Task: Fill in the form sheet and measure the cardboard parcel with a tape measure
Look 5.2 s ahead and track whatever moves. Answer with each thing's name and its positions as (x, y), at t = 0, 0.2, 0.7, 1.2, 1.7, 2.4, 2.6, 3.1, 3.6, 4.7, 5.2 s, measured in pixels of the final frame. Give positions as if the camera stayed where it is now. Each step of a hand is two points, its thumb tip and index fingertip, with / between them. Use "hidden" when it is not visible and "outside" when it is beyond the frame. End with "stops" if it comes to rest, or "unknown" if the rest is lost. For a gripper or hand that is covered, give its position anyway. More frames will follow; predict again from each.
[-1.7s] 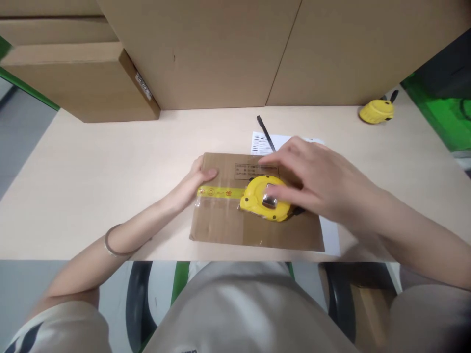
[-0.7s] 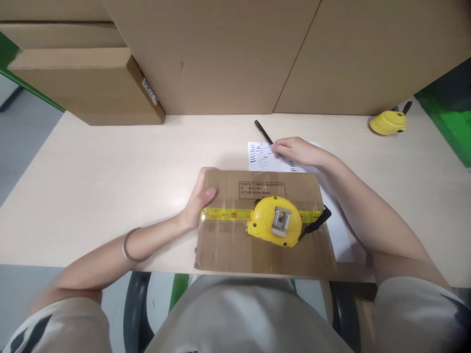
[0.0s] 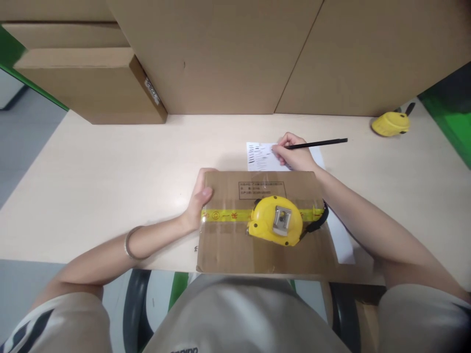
black pen: (313, 144) (314, 146) (305, 144) (302, 138) (305, 143) (304, 143) (305, 142) (305, 141) (303, 139) stops
right hand: (270, 150)/(281, 147) (268, 151)/(282, 148) (261, 161)/(277, 156) (264, 162)/(277, 156) (262, 162)/(276, 158) (264, 162)/(276, 157) (263, 162)/(276, 157) (264, 161)/(276, 157) (264, 161)/(277, 157) (267, 161)/(281, 156) (267, 162)/(281, 156)

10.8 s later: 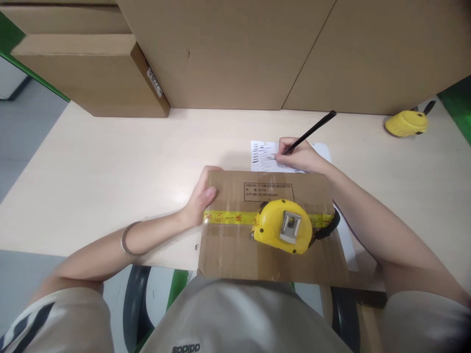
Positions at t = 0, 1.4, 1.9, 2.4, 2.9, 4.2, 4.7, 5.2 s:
yellow tape measure with metal clip: (285, 227) (285, 227) (281, 230) (242, 193) (234, 217) (241, 213) (335, 211) (342, 296)
black pen: (308, 134) (291, 147) stops
left hand: (212, 188)/(221, 180) (212, 187)/(222, 178) (207, 182)/(228, 185) (199, 175)/(226, 180) (211, 198)/(229, 185) (212, 195)/(224, 185) (216, 202)/(230, 183) (278, 301)/(273, 265)
right hand: (268, 160)/(284, 156) (291, 159)/(308, 161) (276, 254)/(274, 211) (216, 207)/(223, 176) (228, 222)/(200, 210) (233, 218)/(212, 212) (358, 245)/(315, 183) (323, 317)/(321, 282)

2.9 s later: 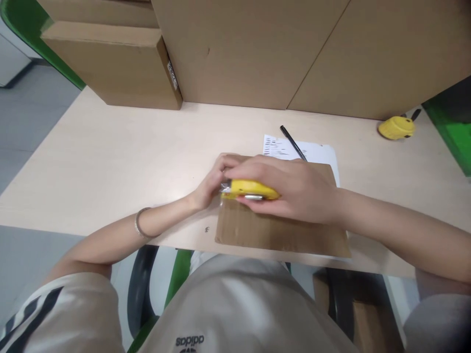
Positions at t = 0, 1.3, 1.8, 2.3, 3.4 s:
yellow tape measure with metal clip: (252, 190) (258, 186) (346, 170) (346, 253) (329, 130)
left hand: (228, 176)/(241, 171) (228, 174)/(236, 169) (239, 173)/(249, 160) (290, 262)/(284, 235) (279, 289)/(313, 254)
right hand: (246, 196)/(223, 182) (252, 190)/(234, 184) (366, 189)/(333, 145) (330, 272)/(330, 237) (310, 151)/(316, 143)

